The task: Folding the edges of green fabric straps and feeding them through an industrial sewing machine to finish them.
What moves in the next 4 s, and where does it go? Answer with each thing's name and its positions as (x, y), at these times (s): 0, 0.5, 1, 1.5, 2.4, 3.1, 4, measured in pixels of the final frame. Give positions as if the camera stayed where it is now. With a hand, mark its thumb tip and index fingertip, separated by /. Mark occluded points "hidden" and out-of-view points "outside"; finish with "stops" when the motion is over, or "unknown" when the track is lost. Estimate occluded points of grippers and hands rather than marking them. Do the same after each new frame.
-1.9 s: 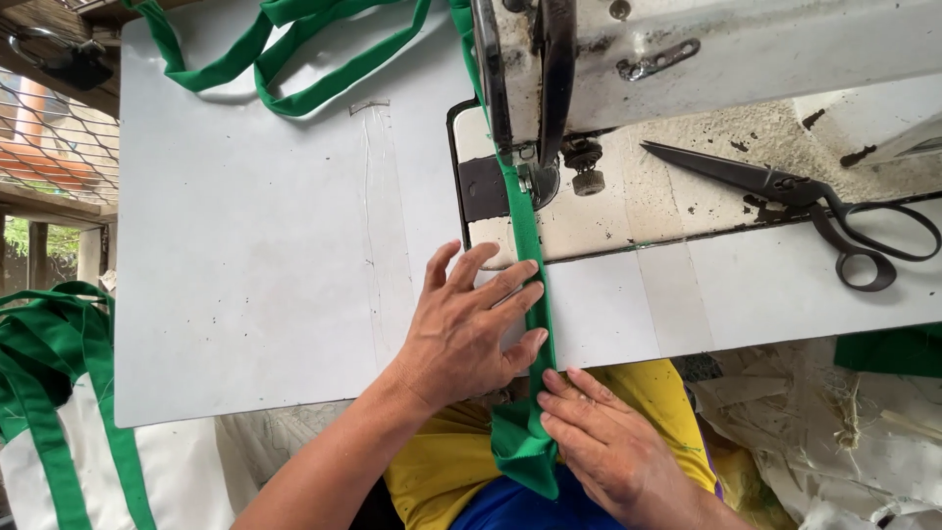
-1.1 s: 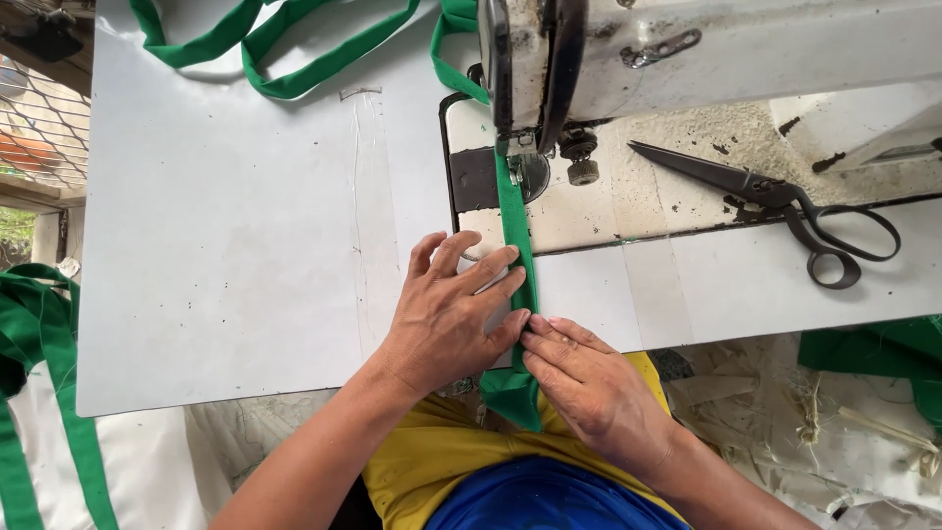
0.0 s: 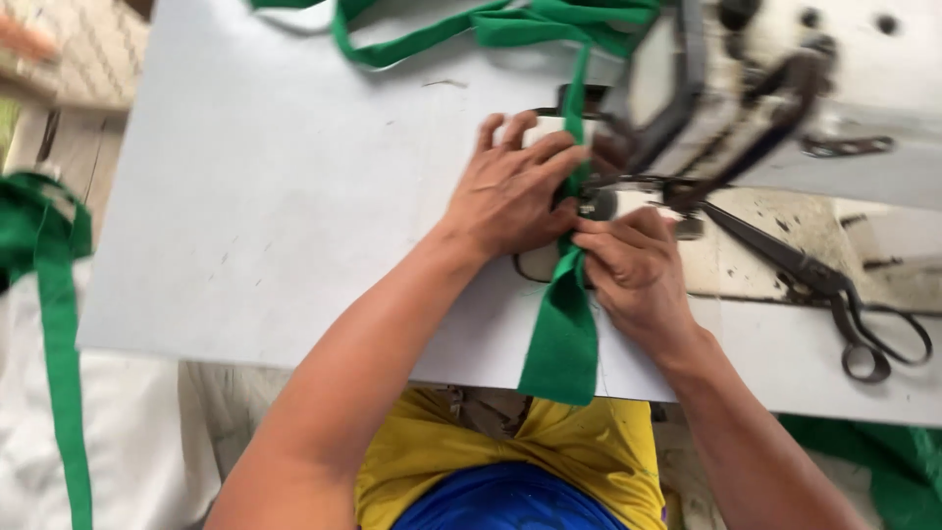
green fabric strap: (568, 243) (611, 226) (540, 263) (542, 289) (552, 373) (549, 369) (557, 376)
left hand: (567, 208)/(580, 159) (550, 183)/(579, 147) (572, 189)/(568, 158) (516, 456)/(484, 396) outside outside outside
right hand: (585, 249)/(575, 242) (598, 261)/(579, 239) (635, 349)/(632, 314) (540, 436)/(559, 378) outside/(538, 508) (600, 438)/(597, 445) outside

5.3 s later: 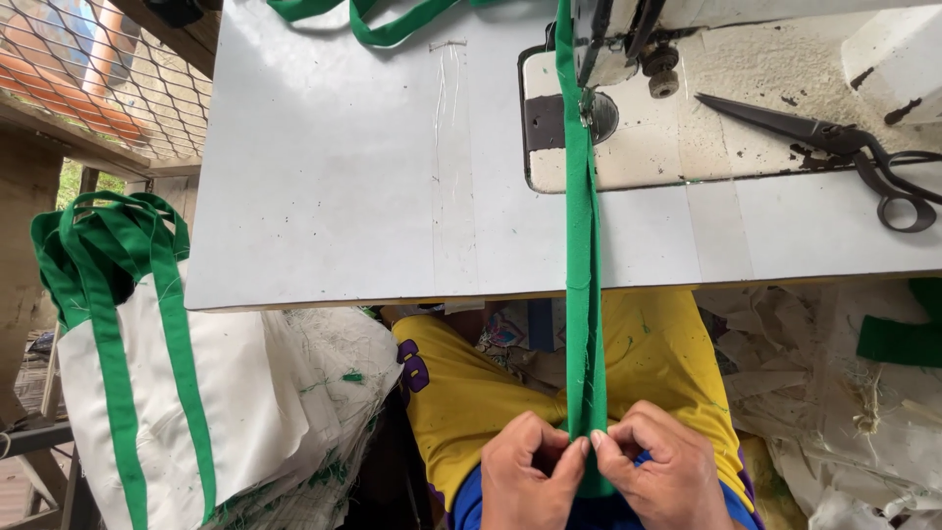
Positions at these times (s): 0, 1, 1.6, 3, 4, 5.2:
green fabric strap: (583, 265) (582, 263) (582, 258) (580, 215) (583, 289) (573, 299)
left hand: (584, 437)/(560, 457) (589, 448)/(585, 430) (580, 451)/(580, 430) (585, 324)/(574, 330) (592, 266)/(557, 271) (567, 262)/(561, 272)
right hand: (598, 431)/(615, 455) (598, 452)/(616, 471) (594, 455)/(612, 473) (670, 354)/(654, 376) (588, 423)/(592, 433) (583, 438)/(588, 423)

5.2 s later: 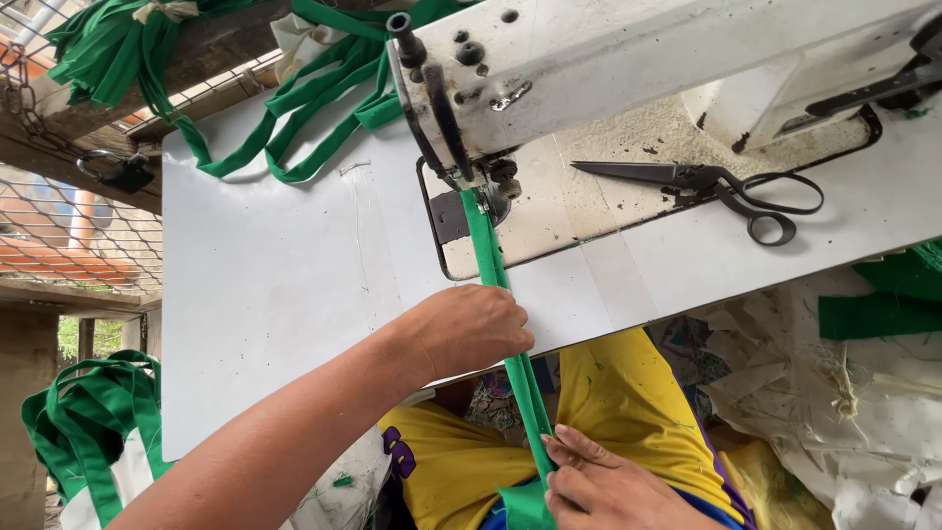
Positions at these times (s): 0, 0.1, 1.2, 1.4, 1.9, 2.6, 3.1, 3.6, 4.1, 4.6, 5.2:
green fabric strap: (518, 368) (517, 370) (525, 381) (511, 336) (510, 323) (509, 330) (510, 337) (505, 323) (492, 301) (494, 303) (489, 273)
left hand: (499, 338)/(496, 349) (505, 337)/(499, 348) (521, 332)/(509, 355) (492, 283)/(494, 306) (499, 253)/(490, 266) (505, 288)/(505, 263) (517, 302)/(502, 257) (520, 322)/(500, 284) (509, 293)/(487, 254) (504, 305)/(487, 271) (499, 276)/(481, 244)
right hand: (551, 506)/(556, 488) (557, 514)/(548, 496) (562, 490)/(553, 489) (554, 488)/(543, 484) (547, 494)/(548, 496) (556, 517)/(532, 487) (554, 517)/(529, 484) (568, 510)/(551, 500) (533, 457)/(515, 438) (542, 442)/(525, 424) (523, 386)/(506, 374)

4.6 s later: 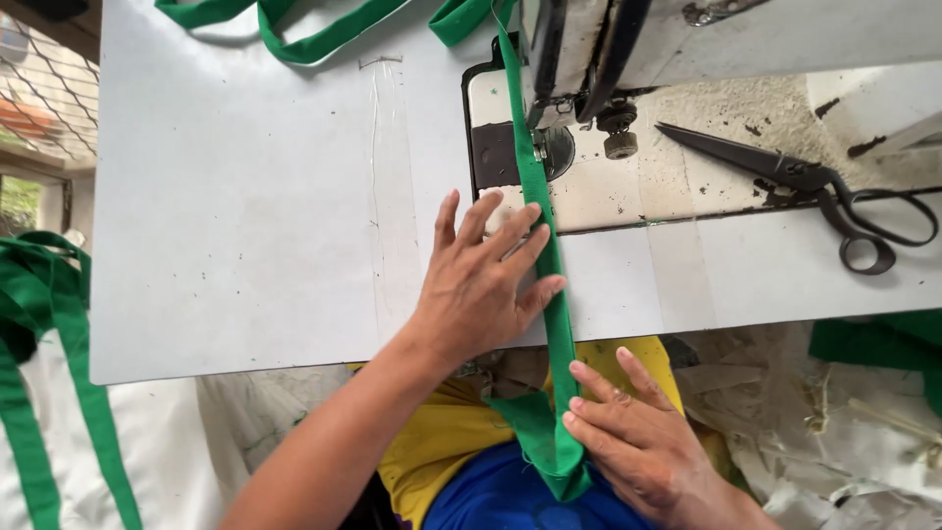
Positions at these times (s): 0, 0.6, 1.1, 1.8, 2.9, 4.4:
green fabric strap: (551, 272) (547, 233) (548, 239) (546, 226) (546, 219) (511, 229)
left hand: (563, 277)/(545, 230) (558, 239)/(543, 194) (558, 260)/(540, 223) (556, 255)/(547, 252) (547, 228)/(549, 199) (509, 325)/(472, 279)
right hand: (580, 445)/(564, 421) (561, 374)/(549, 358) (567, 346)/(552, 339) (581, 354)/(559, 344) (566, 275)/(549, 261) (592, 322)/(588, 314)

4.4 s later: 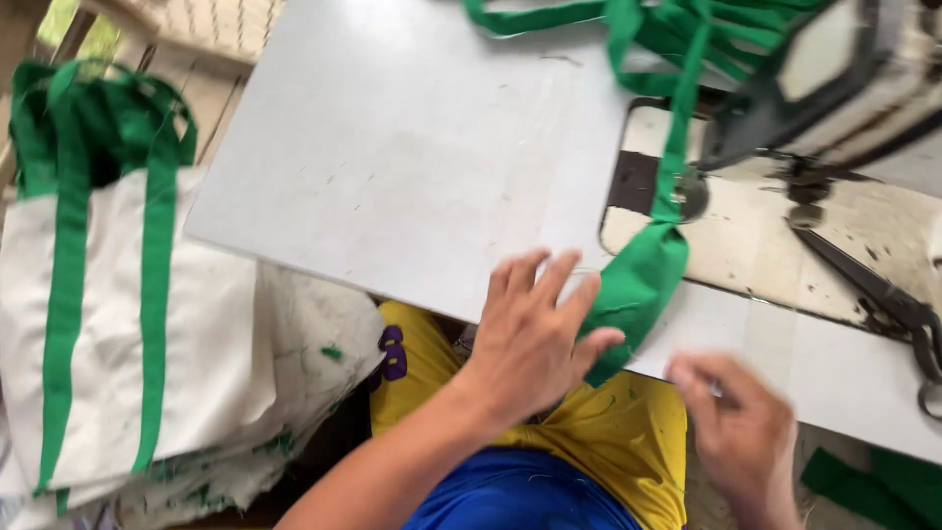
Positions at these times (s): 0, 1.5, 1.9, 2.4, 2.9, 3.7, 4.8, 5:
green fabric strap: (659, 243) (660, 267) (663, 263) (660, 266) (653, 271) (649, 285) (658, 270) (658, 266)
left hand: (622, 328)/(593, 275) (617, 406)/(624, 372) (602, 407)/(629, 368) (593, 411)/(614, 387) (589, 419)/(608, 397) (600, 424)/(604, 389) (605, 413)/(571, 429) (613, 421)/(579, 434)
right hand: (683, 357)/(678, 349) (642, 407)/(623, 401) (680, 396)/(675, 378) (641, 384)/(627, 341) (676, 365)/(668, 359) (620, 418)/(621, 423) (625, 425)/(632, 436) (620, 431)/(620, 423)

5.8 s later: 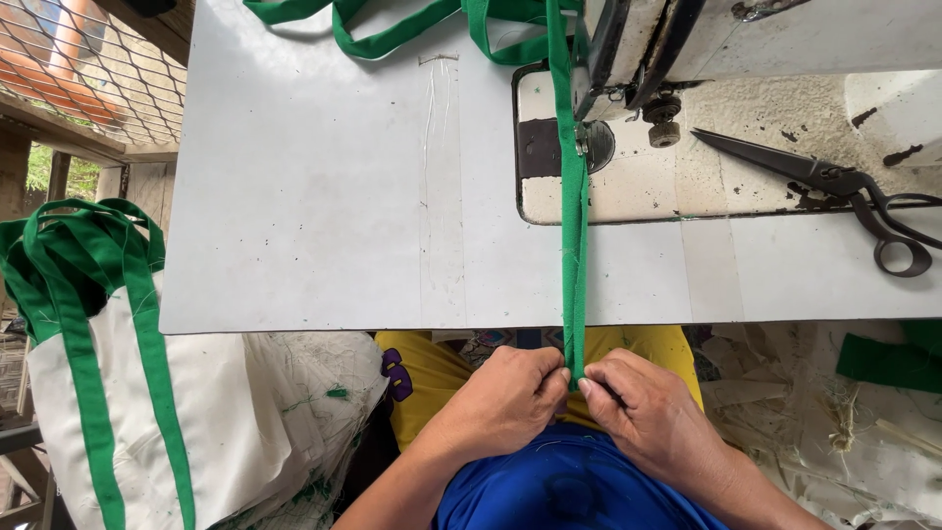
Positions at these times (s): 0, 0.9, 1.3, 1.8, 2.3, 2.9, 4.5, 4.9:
green fabric strap: (574, 228) (573, 228) (570, 227) (568, 228) (584, 229) (583, 252) (610, 245) (604, 247)
left hand: (562, 370)/(541, 402) (553, 397)/(552, 406) (583, 354)/(529, 388) (540, 371)/(538, 381) (560, 316)/(559, 322) (589, 239)/(571, 250) unknown
right hand: (586, 384)/(590, 389) (574, 390)/(598, 407) (574, 389)/(580, 397) (556, 378)/(548, 345) (593, 368)/(584, 365) (595, 367)/(584, 367) (620, 335)/(616, 322) (633, 339)/(620, 336)

